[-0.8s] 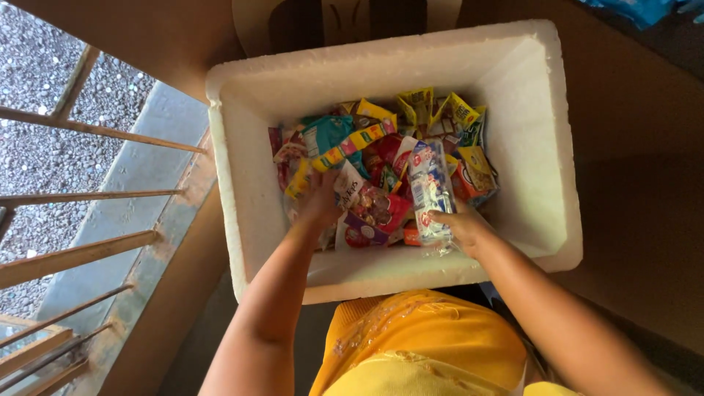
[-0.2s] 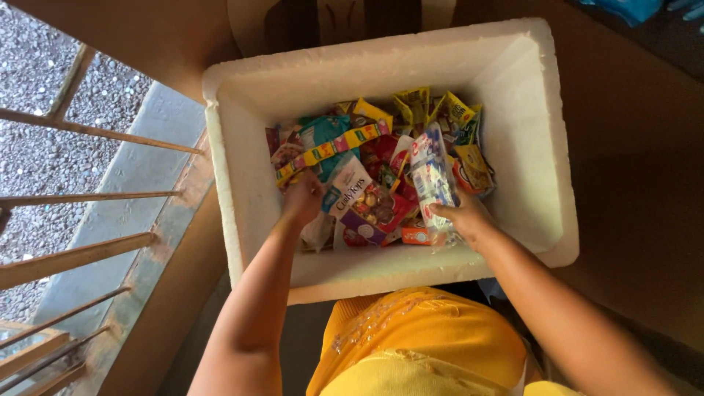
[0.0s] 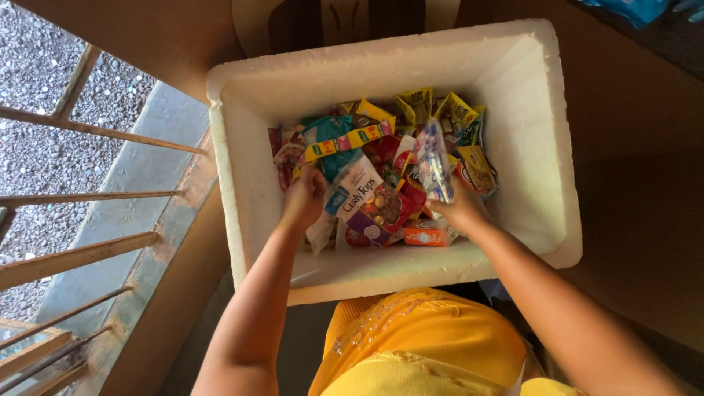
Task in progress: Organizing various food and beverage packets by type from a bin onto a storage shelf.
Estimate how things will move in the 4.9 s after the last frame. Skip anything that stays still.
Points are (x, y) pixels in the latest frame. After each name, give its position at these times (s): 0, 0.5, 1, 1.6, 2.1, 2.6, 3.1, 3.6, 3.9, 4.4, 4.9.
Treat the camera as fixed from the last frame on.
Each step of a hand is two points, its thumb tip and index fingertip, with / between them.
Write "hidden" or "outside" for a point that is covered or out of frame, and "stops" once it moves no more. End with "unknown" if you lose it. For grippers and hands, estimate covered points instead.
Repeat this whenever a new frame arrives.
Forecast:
Curly Tops chocolate bag: (371, 200) (367, 210) (518, 212) outside hidden hidden hidden hidden hidden hidden hidden
white, blue and red snack multipack: (433, 167) (406, 189) (490, 252) stops
left hand: (321, 182)/(318, 177) (354, 209)/(351, 188) (488, 211)/(504, 189) outside unknown
right hand: (424, 203)/(439, 176) (409, 212)/(421, 167) (472, 235)/(473, 200) outside unknown

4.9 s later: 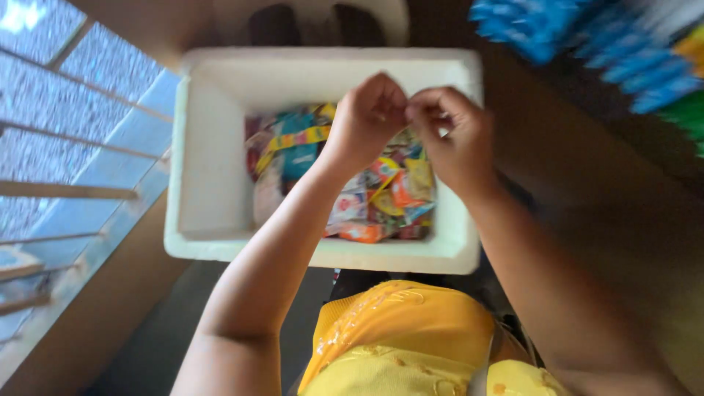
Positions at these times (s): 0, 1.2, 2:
clear bag of pale pink candy: (267, 198) (302, 185) (510, 128)
left hand: (412, 114)/(400, 108) (284, 181)/(314, 146) (466, 157)/(477, 114)
right hand: (412, 113)/(414, 107) (338, 199)/(333, 164) (498, 169)/(506, 133)

